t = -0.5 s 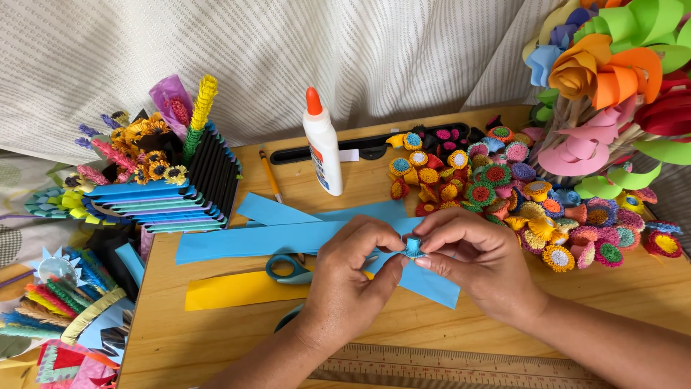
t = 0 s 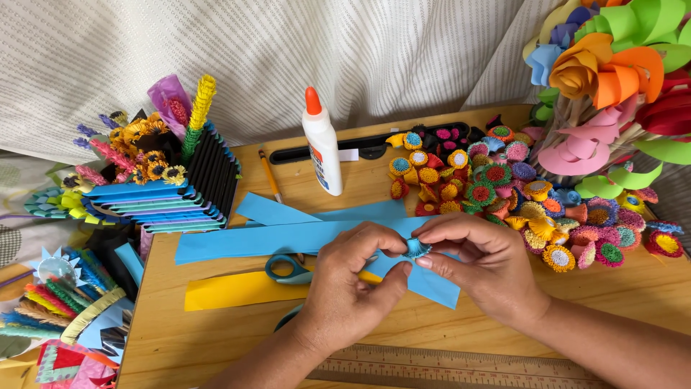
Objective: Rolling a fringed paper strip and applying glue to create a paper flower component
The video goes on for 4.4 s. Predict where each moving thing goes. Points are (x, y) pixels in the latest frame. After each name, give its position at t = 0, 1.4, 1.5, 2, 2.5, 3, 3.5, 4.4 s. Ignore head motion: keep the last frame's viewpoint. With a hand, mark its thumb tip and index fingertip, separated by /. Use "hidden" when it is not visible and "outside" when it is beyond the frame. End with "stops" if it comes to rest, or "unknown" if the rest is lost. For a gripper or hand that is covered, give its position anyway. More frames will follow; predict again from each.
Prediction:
left hand: (405, 263)/(402, 256) (399, 258)/(403, 252) (398, 257)/(402, 252) (405, 261)/(404, 254) (407, 263)/(404, 252) (402, 254)/(404, 248) (395, 255)/(402, 253) (398, 251)/(399, 249)
right hand: (426, 262)/(423, 243) (423, 262)/(427, 236) (421, 262)/(424, 238) (420, 270)/(421, 242) (425, 259)/(423, 241) (423, 259)/(419, 244) (416, 279)/(417, 234) (419, 259)/(414, 241)

